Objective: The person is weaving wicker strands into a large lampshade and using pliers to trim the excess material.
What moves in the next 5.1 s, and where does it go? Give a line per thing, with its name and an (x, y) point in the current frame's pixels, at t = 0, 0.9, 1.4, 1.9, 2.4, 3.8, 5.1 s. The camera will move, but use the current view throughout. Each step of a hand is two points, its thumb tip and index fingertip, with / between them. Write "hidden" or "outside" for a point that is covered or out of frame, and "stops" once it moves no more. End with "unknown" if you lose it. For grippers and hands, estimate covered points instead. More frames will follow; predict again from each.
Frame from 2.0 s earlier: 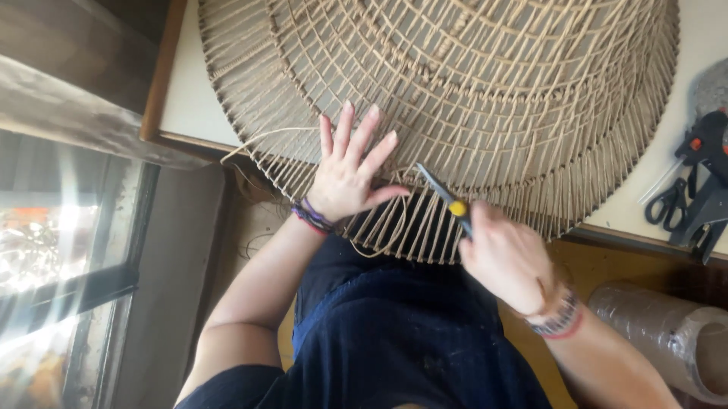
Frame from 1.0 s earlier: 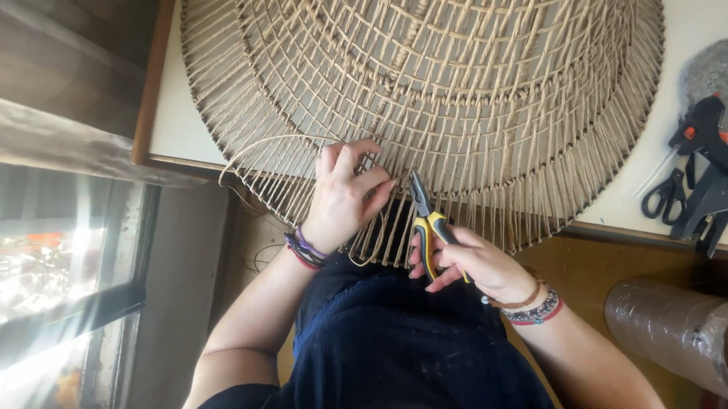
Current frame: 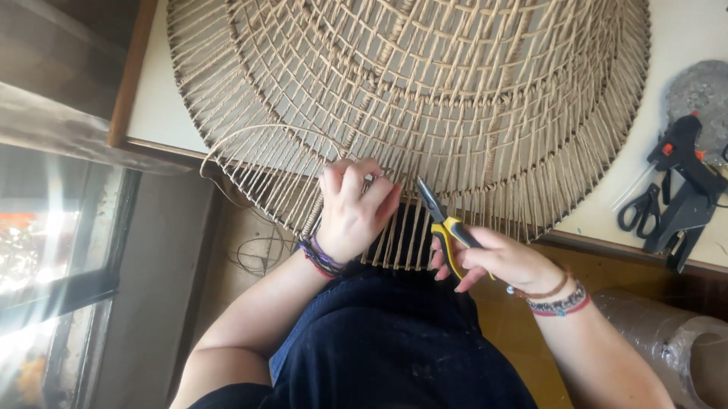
yellow and black pliers: (444, 225) (508, 253) (456, 219) (520, 255) (487, 214) (591, 205) (399, 237)
long loose wicker strand: (273, 126) (273, 125) (280, 126) (271, 128) (278, 128) (275, 137) (183, 80)
left hand: (398, 185)/(386, 195) (458, 233)/(455, 223) (424, 184)/(409, 188) (464, 217)/(468, 191) (443, 187)/(431, 195) (446, 196)/(431, 157) (344, 191)/(344, 185)
right hand: (462, 263)/(435, 249) (517, 281)/(505, 274) (473, 253)/(449, 249) (530, 284)/(528, 257) (516, 244)/(490, 247) (594, 222)/(597, 219) (410, 278)/(390, 263)

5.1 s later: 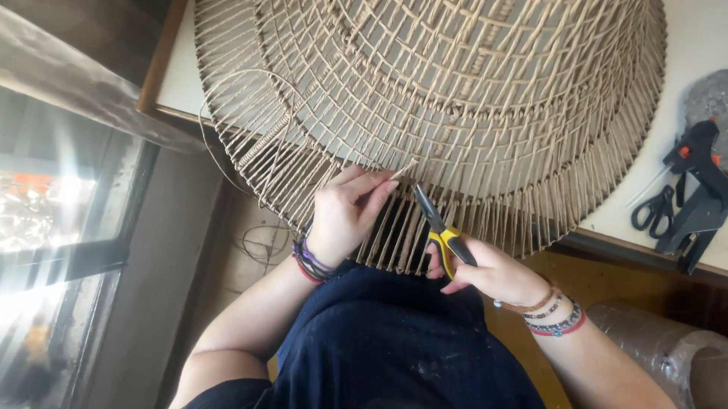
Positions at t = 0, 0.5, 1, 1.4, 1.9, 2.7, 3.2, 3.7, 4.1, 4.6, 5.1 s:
yellow and black pliers: (440, 233) (428, 221) (443, 213) (500, 241) (459, 228) (474, 216) (550, 248) (530, 242) (486, 232) (483, 214) (482, 217)
long loose wicker strand: (250, 70) (252, 68) (252, 71) (258, 72) (267, 69) (250, 73) (251, 82) (246, 84) (259, 83) (253, 81) (243, 82)
left hand: (395, 185)/(395, 180) (385, 188)/(375, 196) (398, 193)/(375, 181) (457, 215)/(447, 205) (426, 190)/(412, 194) (436, 216)/(427, 167) (419, 205)/(412, 166) (477, 232)/(473, 231) (447, 204)/(434, 215) (442, 195)/(428, 208) (446, 190)/(434, 195)
right hand: (452, 274)/(431, 258) (445, 262)/(417, 250) (455, 241)/(458, 224) (508, 270)/(502, 249) (479, 267)/(453, 258) (494, 245)/(487, 216) (566, 265)/(562, 244) (543, 265)/(532, 239) (509, 264)/(483, 259) (518, 246)/(477, 244) (512, 246)/(474, 247)

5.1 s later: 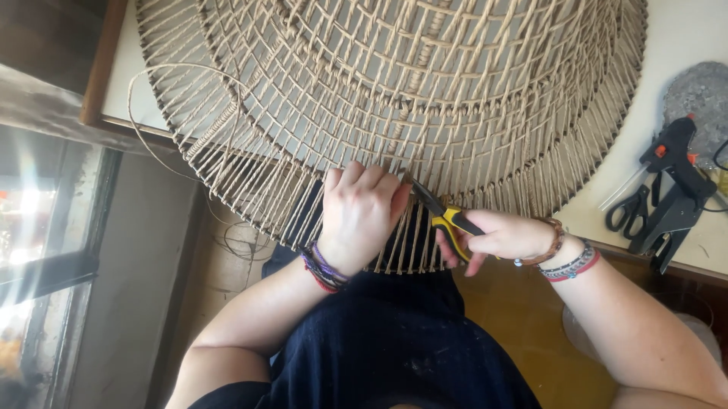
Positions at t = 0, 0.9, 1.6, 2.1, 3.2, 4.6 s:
yellow and black pliers: (445, 216) (521, 241) (610, 194) stops
black scissors: (630, 209) (630, 209) (641, 213) (617, 213) (465, 222) (630, 222)
long loose wicker strand: (176, 65) (205, 72) (507, 207) (254, 78) (216, 83) (443, 210)
left hand: (404, 189)/(392, 193) (467, 225)/(478, 198) (500, 206)/(497, 206) (508, 203)/(509, 201) (504, 219)/(518, 217) (381, 230)/(389, 221)
right hand: (474, 247)/(437, 247) (514, 257)/(520, 238) (580, 197)/(604, 209) (601, 230)/(623, 238) (444, 231)/(474, 212) (513, 213)/(515, 203)

